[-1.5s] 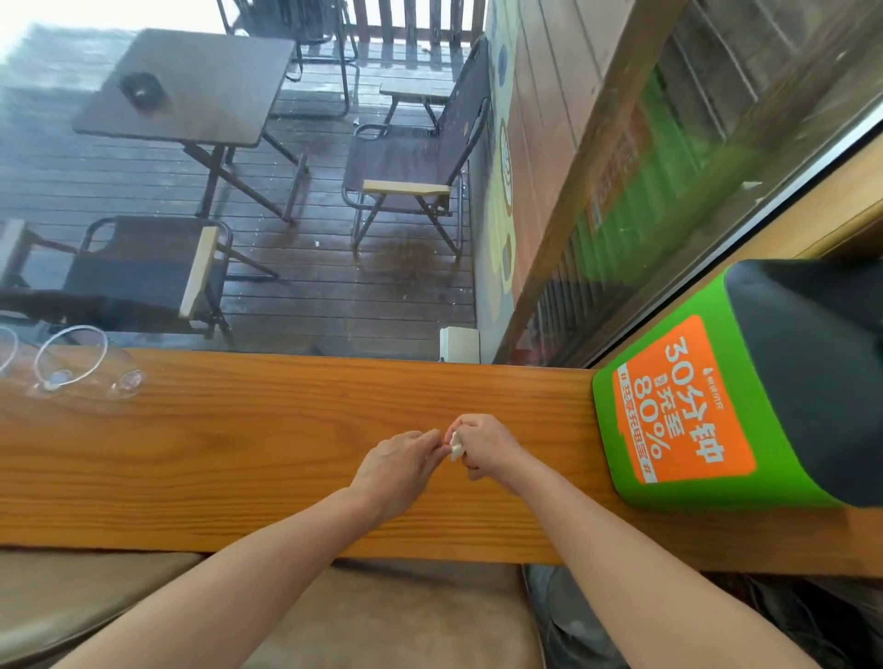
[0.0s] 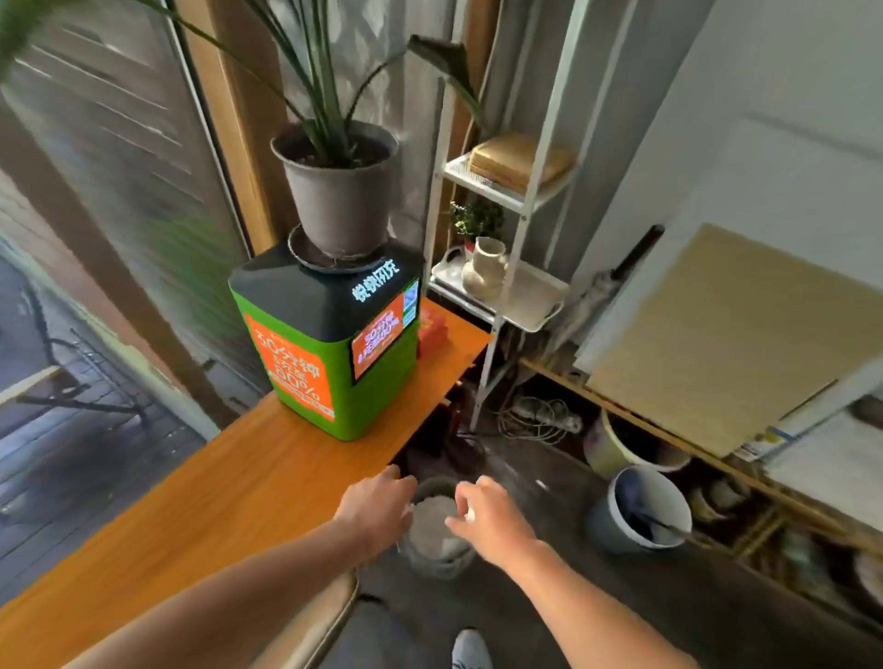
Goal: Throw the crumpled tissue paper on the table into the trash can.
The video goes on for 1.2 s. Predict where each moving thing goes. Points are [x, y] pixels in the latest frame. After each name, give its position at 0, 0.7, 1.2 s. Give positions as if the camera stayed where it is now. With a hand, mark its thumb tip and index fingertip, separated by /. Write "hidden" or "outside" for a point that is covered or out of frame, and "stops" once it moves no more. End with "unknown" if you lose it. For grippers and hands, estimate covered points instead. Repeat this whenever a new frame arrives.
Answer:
left hand: [409, 503]/[406, 499] [452, 488]/[453, 475] [444, 503]/[444, 484]
right hand: [444, 513]/[462, 511] [472, 488]/[471, 477] [458, 506]/[458, 490]

